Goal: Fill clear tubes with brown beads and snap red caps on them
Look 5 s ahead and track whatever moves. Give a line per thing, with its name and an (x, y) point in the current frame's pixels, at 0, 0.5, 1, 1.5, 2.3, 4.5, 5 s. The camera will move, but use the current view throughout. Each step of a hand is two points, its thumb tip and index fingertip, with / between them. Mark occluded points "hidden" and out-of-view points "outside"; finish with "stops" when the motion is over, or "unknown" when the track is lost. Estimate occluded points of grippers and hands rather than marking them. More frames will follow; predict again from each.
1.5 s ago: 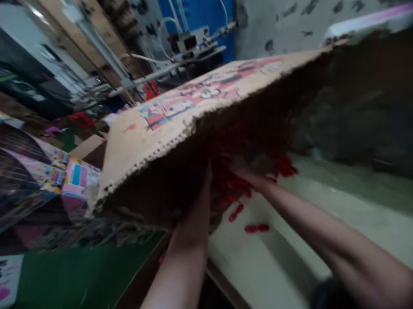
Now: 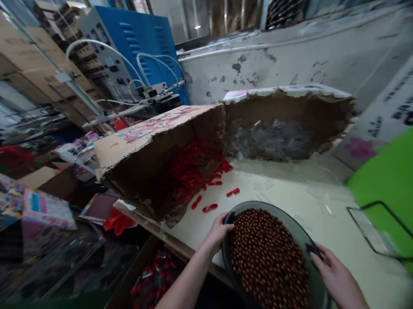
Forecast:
grey bowl of brown beads: (274, 262) (264, 249) stops
bunch of red caps: hidden (191, 168) (186, 164) (214, 168) (273, 236) (269, 232) (269, 232)
left hand: (235, 227)/(238, 214) (176, 167)/(169, 167) (180, 160)/(182, 159) (210, 167)/(210, 163) (273, 239)/(271, 229) (223, 198)/(220, 190) (225, 196)/(220, 189)

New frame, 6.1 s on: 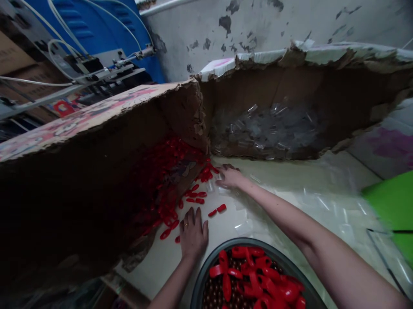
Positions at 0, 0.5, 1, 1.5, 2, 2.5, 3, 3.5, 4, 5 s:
bunch of red caps: (259, 278) (259, 278) (259, 278) (261, 284) outside outside stops
bunch of clear tubes: (287, 210) (307, 223) (349, 295) stops
left hand: (203, 221)/(198, 209) (204, 222)/(198, 209) (188, 223)/(192, 216) outside outside outside outside outside outside outside
right hand: (218, 182)/(218, 169) (283, 236)/(278, 218) outside outside/(309, 289) outside outside outside outside outside outside

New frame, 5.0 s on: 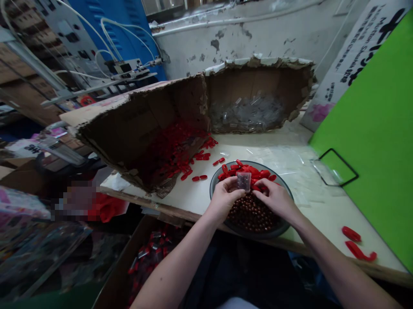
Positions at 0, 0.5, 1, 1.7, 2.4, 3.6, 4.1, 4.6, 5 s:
clear plastic tube: (243, 181) (243, 187) (250, 192) (249, 192) (248, 195) (181, 217) (168, 224) hidden hidden
red plastic cap: (256, 186) (259, 183) (257, 185) (257, 187) (256, 187) (185, 210) (169, 210) hidden hidden
left hand: (249, 191)/(245, 180) (245, 185)/(243, 184) (252, 190)/(251, 188) (251, 190)/(252, 190) (254, 187)/(253, 189) (186, 218)/(185, 212) (171, 224)/(173, 213) (145, 261)/(140, 258) (209, 205)/(210, 193)
right hand: (254, 191)/(255, 188) (264, 189)/(257, 172) (263, 185)/(256, 180) (260, 195)/(256, 176) (261, 190)/(259, 170) (313, 181)/(308, 178) (291, 199)/(289, 190) unknown

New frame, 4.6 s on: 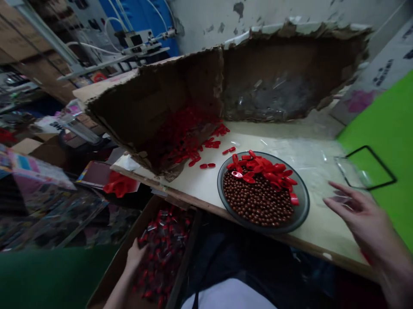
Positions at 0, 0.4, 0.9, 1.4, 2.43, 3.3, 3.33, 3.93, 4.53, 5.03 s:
clear plastic tube: hidden (277, 197) (260, 196) (268, 190) (276, 192) (270, 188) (272, 186) (262, 179) stops
red plastic cap: hidden hidden hidden hidden hidden hidden hidden (280, 182) (277, 182) (288, 175)
left hand: (152, 235)/(148, 232) (216, 193)/(217, 182) (242, 196)/(248, 189) (241, 192)/(249, 182) (242, 197)/(250, 188) (253, 192)/(260, 183) (254, 193)/(262, 183) (263, 187)/(262, 173) (262, 191)/(260, 174) (261, 191)/(258, 177)

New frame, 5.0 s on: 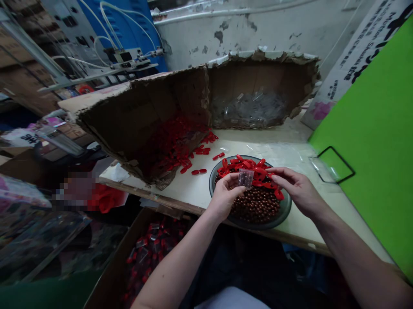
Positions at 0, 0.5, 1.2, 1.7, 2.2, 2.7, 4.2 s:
clear plastic tube: (246, 179) (250, 187) (248, 183) (253, 187) (251, 189) (249, 188) (257, 203)
red plastic cap: (270, 173) (272, 173) (263, 179) (260, 179) (257, 184) (253, 177) (268, 204)
left hand: (248, 188)/(245, 177) (252, 186)/(250, 182) (248, 186)/(248, 181) (255, 189)/(256, 183) (251, 190)/(256, 182) (252, 185)/(248, 184) (273, 210)/(270, 213)
right hand: (271, 176)/(266, 172) (275, 174)/(270, 169) (275, 181)/(268, 175) (262, 182)/(255, 176) (258, 186)/(252, 181) (282, 166)/(266, 159) (257, 173)/(238, 168)

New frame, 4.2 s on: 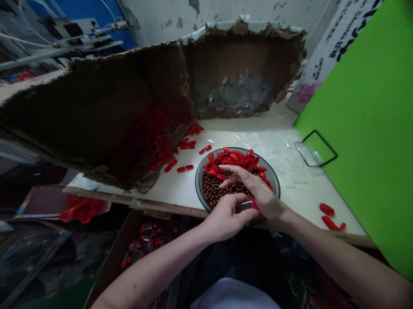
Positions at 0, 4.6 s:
left hand: (262, 212)/(259, 213) (187, 195)/(193, 186)

